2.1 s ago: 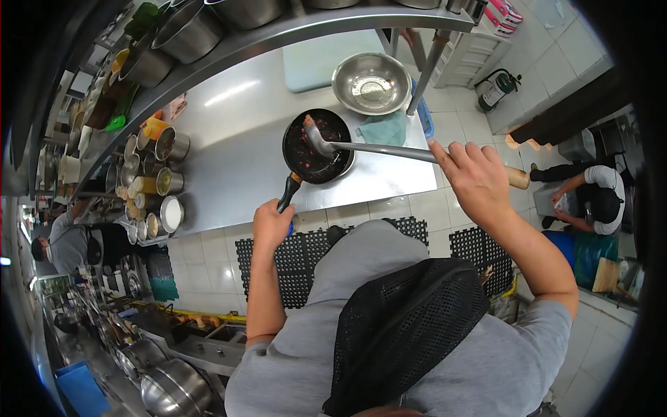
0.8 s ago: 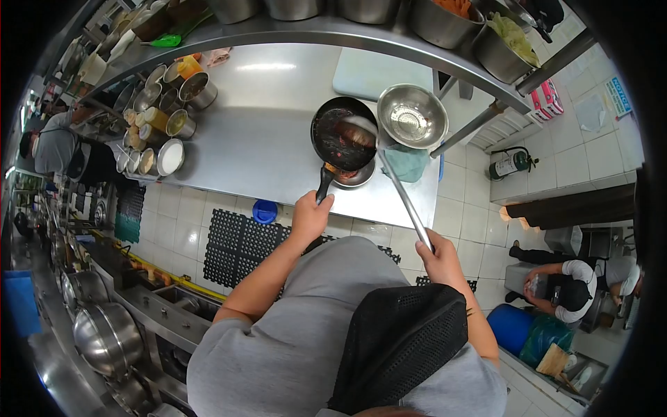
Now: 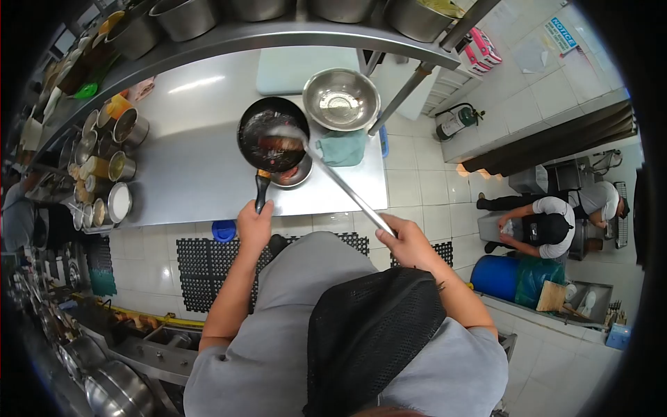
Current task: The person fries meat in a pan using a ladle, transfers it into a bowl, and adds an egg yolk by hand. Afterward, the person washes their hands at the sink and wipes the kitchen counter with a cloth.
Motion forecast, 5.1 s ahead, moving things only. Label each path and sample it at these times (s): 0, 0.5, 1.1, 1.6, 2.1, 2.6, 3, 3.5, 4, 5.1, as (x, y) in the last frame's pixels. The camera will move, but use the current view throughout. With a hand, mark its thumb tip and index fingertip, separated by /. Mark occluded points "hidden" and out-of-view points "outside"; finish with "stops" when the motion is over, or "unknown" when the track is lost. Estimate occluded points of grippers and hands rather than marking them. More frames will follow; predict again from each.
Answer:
black frying pan: (273, 136) (273, 134) (285, 138) (287, 143) (290, 146) (286, 146) (265, 130) (263, 132) (273, 126) (269, 128)
long steel ladle with wooden grip: (331, 174) (335, 178) (340, 163) (340, 173) (343, 177) (339, 171) (335, 182) (344, 180) (337, 181) (348, 167)
left hand: (269, 201)/(263, 216) (270, 201)/(264, 214) (286, 202)/(280, 217) (278, 205)/(271, 218) (277, 207)/(269, 220) (283, 208)/(276, 220) (281, 197)/(275, 210) (274, 198)/(268, 208) (270, 194)/(264, 206) (266, 194)/(258, 207)
right hand: (377, 233)/(374, 221) (380, 230)/(379, 215) (364, 214)/(365, 201) (392, 226)/(390, 209) (397, 225)/(397, 204) (371, 229)/(364, 224) (375, 217)/(353, 226) (386, 208)/(360, 219) (383, 225)/(370, 231) (398, 223)/(383, 225)

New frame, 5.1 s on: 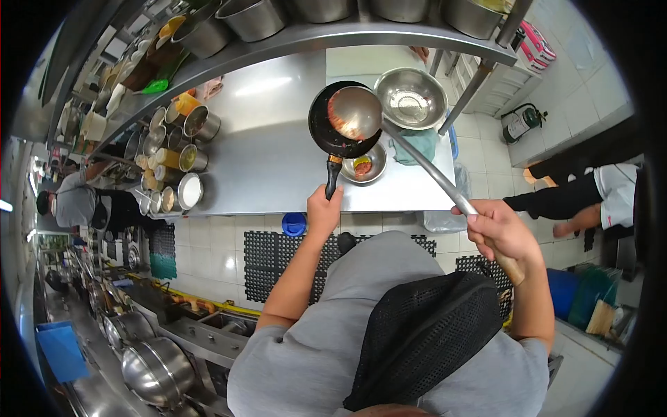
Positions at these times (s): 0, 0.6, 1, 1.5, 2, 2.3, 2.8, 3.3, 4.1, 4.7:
black frying pan: (344, 124) (346, 120) (348, 121) (354, 125) (351, 132) (353, 126) (354, 121) (350, 127) (348, 131) (330, 141)
long steel ladle with wooden grip: (422, 161) (402, 168) (405, 152) (423, 149) (417, 154) (409, 165) (416, 174) (426, 179) (415, 181) (402, 164)
left hand: (341, 187)/(333, 200) (333, 187)/(325, 197) (332, 187)/(324, 198) (331, 186)/(321, 196) (325, 188)/(315, 196) (327, 186)/(316, 192) (326, 184)/(316, 190) (322, 186)/(313, 193) (319, 189)/(310, 196) (315, 198)/(306, 209)
right hand: (467, 216)/(453, 219) (461, 230)/(464, 221) (462, 222)/(464, 198) (476, 213)/(476, 188) (471, 207)/(469, 181) (461, 215)/(462, 197) (458, 218)/(459, 220) (471, 231)/(467, 214) (464, 237)/(465, 217) (450, 227)/(448, 212)

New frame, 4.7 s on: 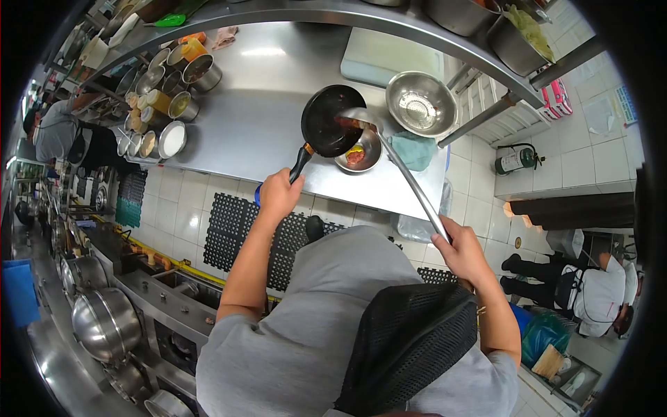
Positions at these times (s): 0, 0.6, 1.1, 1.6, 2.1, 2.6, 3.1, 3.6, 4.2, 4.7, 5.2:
black frying pan: (333, 122) (340, 116) (340, 113) (340, 112) (347, 118) (336, 113) (299, 168) (236, 361) (318, 415) (310, 409) (306, 406)
long steel ladle with wooden grip: (401, 166) (391, 157) (396, 163) (398, 163) (403, 169) (408, 172) (420, 180) (407, 173) (404, 166) (405, 174) (406, 173)
left hand: (302, 176)/(290, 185) (318, 174)/(304, 185) (314, 170)/(300, 177) (307, 166)/(294, 170) (303, 164)/(292, 166) (302, 170)/(291, 173) (311, 215)/(306, 227) (294, 347)/(301, 346) (330, 390)/(336, 389) (323, 393)/(328, 391) (279, 349)/(264, 357)
right hand: (434, 239)/(435, 224) (404, 215)/(405, 205) (413, 229)/(410, 224) (423, 231)/(424, 219) (441, 223)/(444, 205) (451, 240)/(453, 222) (453, 230)/(448, 224) (444, 212)/(434, 204) (443, 206)/(435, 199) (439, 229)/(434, 224) (434, 229)/(431, 224)

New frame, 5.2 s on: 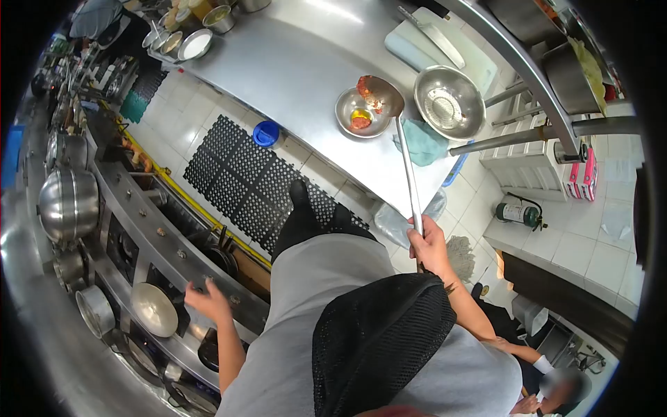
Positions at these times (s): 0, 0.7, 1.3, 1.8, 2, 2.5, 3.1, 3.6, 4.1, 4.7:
long steel ladle with wooden grip: (406, 158) (390, 160) (391, 164) (395, 154) (394, 153) (390, 156) (390, 157) (391, 154) (395, 163) (394, 156)
left hand: (207, 282)/(189, 284) (344, 106)/(361, 81) (357, 101)/(380, 85) (359, 122)/(372, 100) (353, 131)/(367, 111) (363, 117)/(365, 104) (365, 124)/(374, 100) (362, 131)/(371, 116) (359, 120)/(358, 109) (368, 119)/(374, 103)
right hand: (409, 228)/(408, 222) (385, 243)/(382, 235) (370, 245)/(370, 236) (379, 236)/(378, 228) (379, 233)/(378, 225) (375, 233)/(373, 225) (371, 237)/(370, 227) (372, 233)/(371, 223) (377, 236)/(374, 227) (378, 237)/(374, 226)

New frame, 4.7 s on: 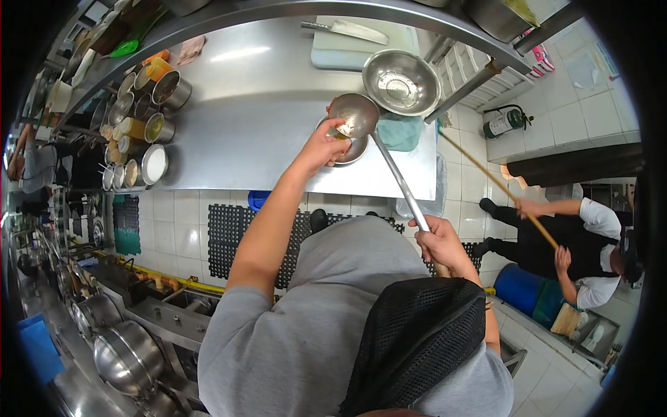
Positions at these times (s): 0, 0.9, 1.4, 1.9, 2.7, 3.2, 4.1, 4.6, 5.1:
left hand: (349, 145)/(344, 126) (340, 137)/(336, 139) (340, 150)/(337, 136) (348, 148)/(329, 120) (342, 150)/(331, 113) (337, 150)/(332, 123) (342, 146)/(334, 126) (344, 138)/(336, 128) (334, 139)/(330, 127)

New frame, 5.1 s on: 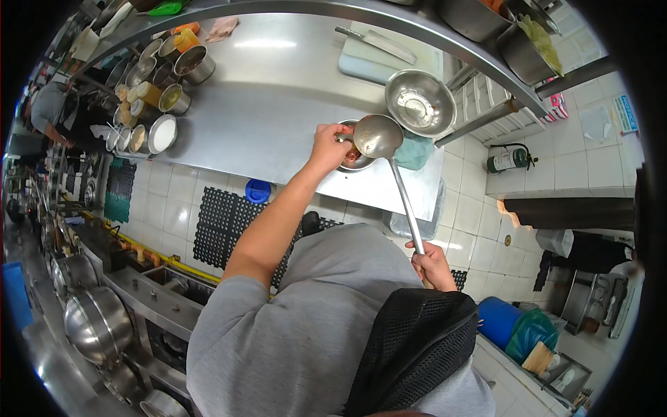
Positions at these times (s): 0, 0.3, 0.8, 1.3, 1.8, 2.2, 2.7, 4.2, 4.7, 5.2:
long steel ladle with wooden grip: (400, 185) (406, 183) (402, 179) (403, 171) (411, 169) (409, 184) (411, 179) (402, 185) (394, 188) (393, 192)
left hand: (348, 145)/(346, 132) (343, 146)/(348, 125) outside/(386, 402) (253, 239)/(257, 191) (313, 198)/(308, 185) (344, 197)/(348, 183) (328, 192)/(327, 176) (351, 136)/(349, 133) (339, 130)/(337, 130) (343, 133)/(343, 130)
right hand: (415, 259)/(407, 248) (416, 256)/(409, 246) (417, 254)/(410, 243) (419, 244)/(414, 235) (415, 232)/(420, 241) (412, 243)/(417, 251) (412, 240)/(416, 249) (405, 254)/(410, 262) (405, 255)/(410, 263) (407, 260)/(413, 266)

